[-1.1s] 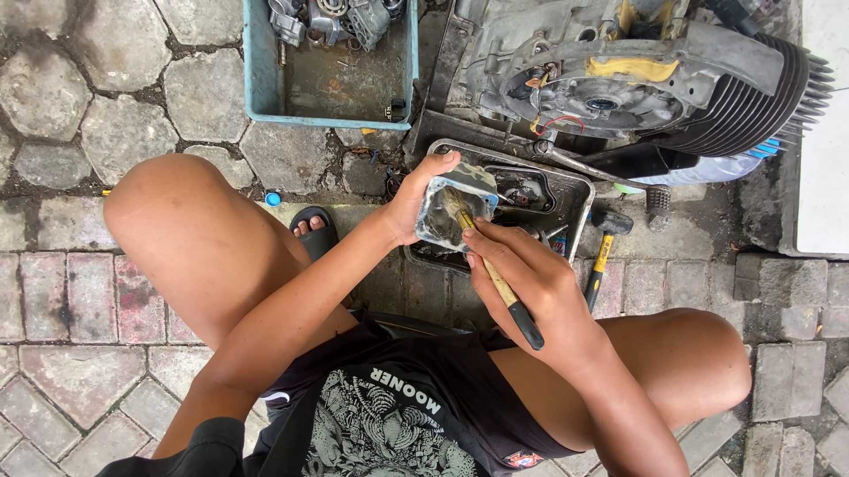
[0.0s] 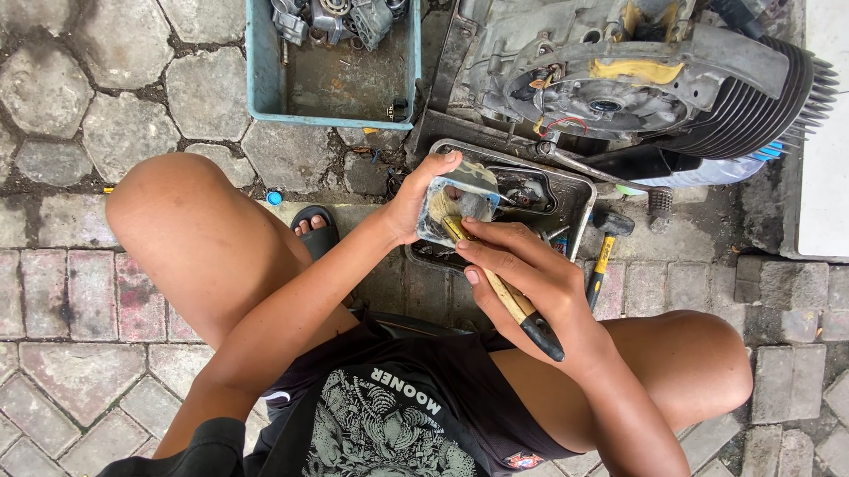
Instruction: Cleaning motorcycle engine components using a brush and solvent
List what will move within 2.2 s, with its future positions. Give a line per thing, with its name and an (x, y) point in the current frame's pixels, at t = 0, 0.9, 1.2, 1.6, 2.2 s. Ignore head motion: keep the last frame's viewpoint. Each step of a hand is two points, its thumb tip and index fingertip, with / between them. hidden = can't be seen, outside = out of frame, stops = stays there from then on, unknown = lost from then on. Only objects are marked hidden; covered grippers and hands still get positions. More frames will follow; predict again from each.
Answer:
small metal engine cover: (456, 205) (461, 182) stops
paintbrush with black-tipped wooden handle: (497, 282) (496, 257) (506, 251) (498, 247) (507, 255)
left hand: (457, 153)/(488, 172) (467, 158)/(473, 163) (471, 156)/(462, 176) (464, 167)/(472, 172) (458, 195)/(477, 173)
right hand: (476, 265)/(453, 249) (481, 231)/(468, 214) (486, 234)/(473, 224) (471, 235)/(458, 216) (480, 239)/(473, 219)

